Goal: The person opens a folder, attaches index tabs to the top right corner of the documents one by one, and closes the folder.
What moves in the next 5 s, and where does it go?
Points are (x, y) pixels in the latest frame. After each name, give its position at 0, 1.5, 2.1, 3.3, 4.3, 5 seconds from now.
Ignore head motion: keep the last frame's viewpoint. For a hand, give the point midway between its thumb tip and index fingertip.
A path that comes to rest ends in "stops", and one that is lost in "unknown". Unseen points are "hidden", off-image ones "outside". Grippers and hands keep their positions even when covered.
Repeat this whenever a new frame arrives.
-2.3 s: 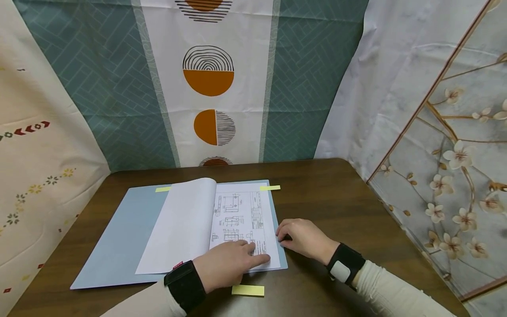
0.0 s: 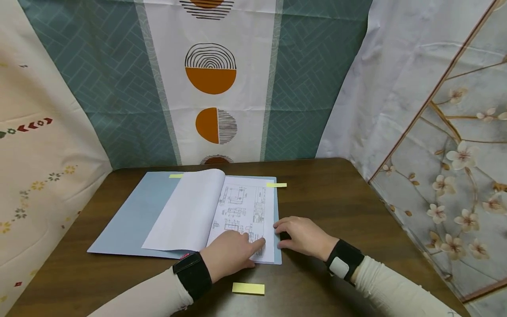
technical drawing sheet: (245, 217) (242, 208) (235, 206) (190, 214) (185, 220) (182, 220)
left hand: (255, 256) (254, 220) (234, 214) (176, 233) (164, 248) (167, 250)

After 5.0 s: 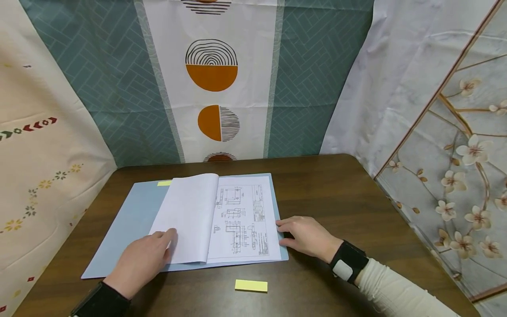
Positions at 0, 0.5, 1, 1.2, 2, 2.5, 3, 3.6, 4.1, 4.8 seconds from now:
left hand: (170, 247) (179, 247) (177, 243) (178, 238) (207, 229) (217, 232) (220, 232) (222, 233) (224, 233) (227, 232)
right hand: (276, 239) (276, 238) (276, 239) (277, 239) (275, 237) (264, 252) (253, 276) (252, 288) (257, 287) (258, 276)

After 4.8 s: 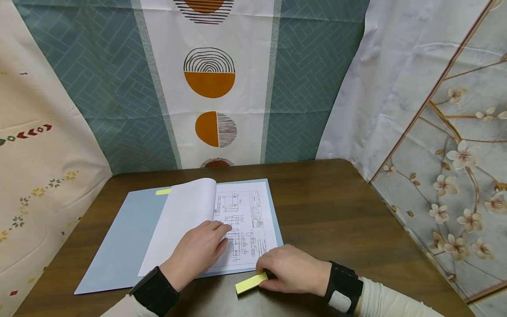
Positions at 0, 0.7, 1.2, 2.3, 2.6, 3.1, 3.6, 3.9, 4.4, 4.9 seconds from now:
yellow index tab pad: (251, 283) (256, 229) (252, 230) (250, 232) stops
left hand: (226, 238) (243, 236) (248, 237) (246, 238) stops
right hand: (258, 281) (262, 235) (259, 235) (257, 233) (257, 232) (260, 234) (259, 231) (257, 227) (257, 233) (255, 231)

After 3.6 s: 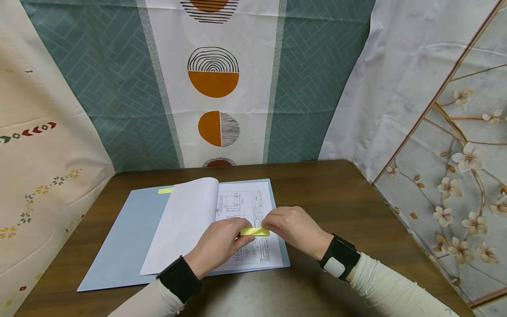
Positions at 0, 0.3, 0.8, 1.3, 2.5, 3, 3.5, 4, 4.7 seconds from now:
yellow index tab pad: (254, 232) (255, 232) (255, 233) (255, 235) (252, 241) (251, 258) (250, 275) (250, 277) (250, 282)
yellow index tab: hidden hidden hidden (256, 232) (256, 229) (263, 222) stops
left hand: (250, 239) (250, 239) (251, 241) (251, 241) (246, 245) (245, 262) (243, 280) (241, 283) (242, 274)
right hand: (262, 231) (259, 227) (259, 233) (258, 232) (262, 226) (272, 222) (273, 223) (274, 223) (276, 221)

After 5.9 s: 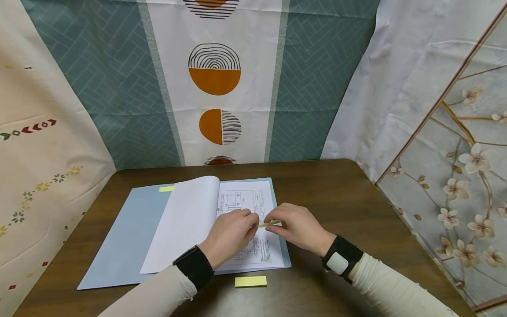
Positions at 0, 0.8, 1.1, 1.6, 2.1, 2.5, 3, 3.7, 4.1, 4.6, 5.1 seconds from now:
yellow index tab: (268, 225) (268, 202) (270, 188) (267, 182) stops
left hand: (254, 230) (250, 228) (246, 231) (245, 240) stops
right hand: (265, 228) (272, 203) (274, 188) (270, 183) (269, 182) (269, 182) (269, 182) (268, 184) (268, 186) stops

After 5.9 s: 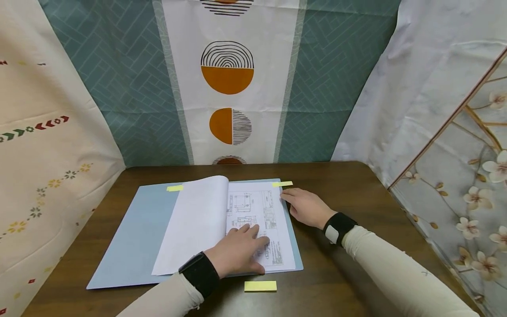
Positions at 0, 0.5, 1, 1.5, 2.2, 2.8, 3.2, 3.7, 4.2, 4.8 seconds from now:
technical drawing sheet: (257, 221) (257, 221) (257, 221) (257, 221) (256, 221) (255, 219) (254, 218) (254, 212) stops
yellow index tab: (282, 184) (282, 184) (282, 184) (282, 184) (282, 184) (282, 184) (282, 184) (281, 176) (278, 170) (277, 169)
left hand: (264, 259) (265, 262) (264, 264) (266, 264) (276, 266) (274, 259) (267, 249) (269, 240) stops
right hand: (283, 202) (287, 224) (287, 239) (290, 247) stops

